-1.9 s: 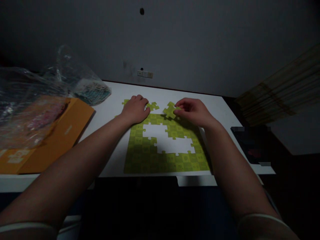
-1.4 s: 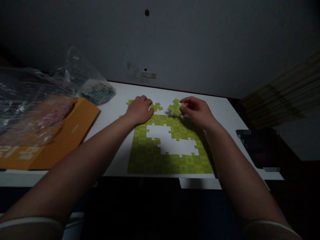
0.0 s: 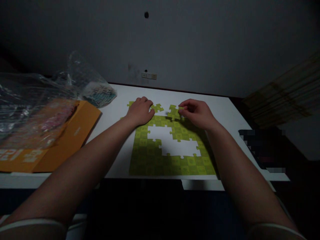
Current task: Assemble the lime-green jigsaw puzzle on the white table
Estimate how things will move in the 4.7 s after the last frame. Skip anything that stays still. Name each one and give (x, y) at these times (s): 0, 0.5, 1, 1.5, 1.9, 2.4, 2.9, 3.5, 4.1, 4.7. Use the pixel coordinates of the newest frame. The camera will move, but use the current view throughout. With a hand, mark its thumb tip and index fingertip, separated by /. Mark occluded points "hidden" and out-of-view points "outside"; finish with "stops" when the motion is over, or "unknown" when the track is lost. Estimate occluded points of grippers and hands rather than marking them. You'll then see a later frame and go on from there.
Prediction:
lime-green jigsaw piece: (174, 112) (175, 112) (176, 115) (182, 142) (181, 144) (176, 111) (184, 108) (173, 121) (186, 107) (185, 108)
left hand: (153, 109)/(152, 106) (153, 109)/(152, 106) (153, 109)/(153, 106) (153, 109)/(153, 106) (153, 109)/(152, 106) (153, 109)/(152, 106) (153, 109)/(152, 105) (152, 109)/(152, 106) (153, 109)/(152, 106) (141, 101)/(149, 97)
right hand: (177, 111)/(179, 109) (178, 111)/(179, 108) (177, 114)/(178, 110) (185, 141)/(185, 138) (185, 143)/(184, 139) (181, 112)/(180, 109) (189, 108)/(188, 107) (176, 123)/(181, 120) (193, 104)/(193, 104) (200, 114)/(196, 106)

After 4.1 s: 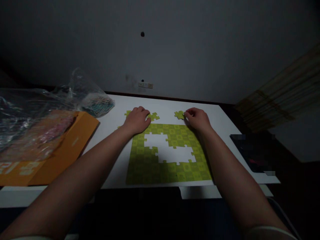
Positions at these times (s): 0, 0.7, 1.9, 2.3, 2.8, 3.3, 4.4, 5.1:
lime-green jigsaw piece: hidden hidden (126, 130) (126, 130) (126, 127) (129, 126) (192, 148) (191, 153)
left hand: (149, 118)/(149, 115) (138, 110)/(146, 106) (129, 105)/(133, 104) (130, 106)/(135, 104) (126, 136)/(124, 127) (124, 130)/(124, 124) (193, 151)/(197, 145) (196, 156)/(191, 149)
right hand: (187, 112)/(187, 112) (193, 122)/(190, 114) (191, 117)/(188, 116) stops

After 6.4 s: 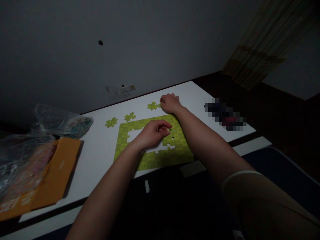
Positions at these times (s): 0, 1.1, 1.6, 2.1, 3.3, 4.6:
left hand: (169, 132)/(172, 129) (167, 144)/(171, 137) (175, 159)/(174, 138) (176, 158)/(175, 144) (183, 160)/(174, 142) (184, 145)/(173, 130)

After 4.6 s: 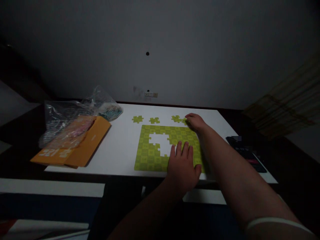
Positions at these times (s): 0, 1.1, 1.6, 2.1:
lime-green jigsaw piece: (138, 119) (138, 120) (144, 120) (164, 137)
left hand: (204, 165)/(193, 147) (137, 123)/(136, 118) (145, 118)/(141, 116) (168, 139)/(168, 136)

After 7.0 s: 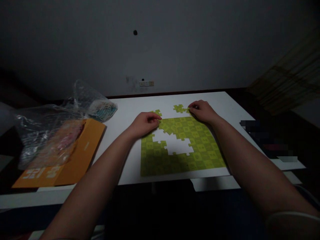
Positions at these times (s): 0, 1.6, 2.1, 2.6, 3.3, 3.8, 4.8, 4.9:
lime-green jigsaw piece: (179, 108) (179, 108) (179, 108) (179, 108) (178, 110) (186, 106) (180, 109) (179, 109)
lime-green jigsaw piece: (162, 125) (139, 112) (140, 112) (140, 112) (140, 113) (141, 113) stops
left hand: (161, 124)/(162, 121) (137, 113)/(135, 109) (137, 112)/(137, 110) (142, 115)/(139, 109) (142, 115)/(136, 111) (143, 116)/(139, 111) (144, 116)/(144, 109) (144, 117)/(144, 109)

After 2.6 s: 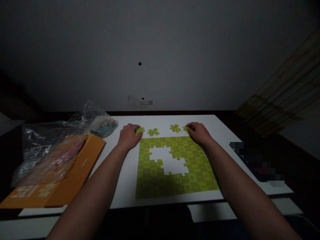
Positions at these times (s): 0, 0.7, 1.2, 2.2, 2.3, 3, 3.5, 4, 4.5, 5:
lime-green jigsaw piece: (175, 128) (174, 129) (182, 126) (176, 129) stops
left hand: (141, 132)/(139, 127) (142, 133)/(136, 128) (142, 133)/(139, 128) (143, 134)/(143, 127) stops
right hand: (187, 129)/(185, 127) (176, 133)/(173, 127) (183, 124)/(183, 122) (180, 130)/(180, 125) (179, 130)/(180, 126) (178, 131)/(180, 127) (177, 131)/(180, 128) (177, 130)/(181, 129) stops

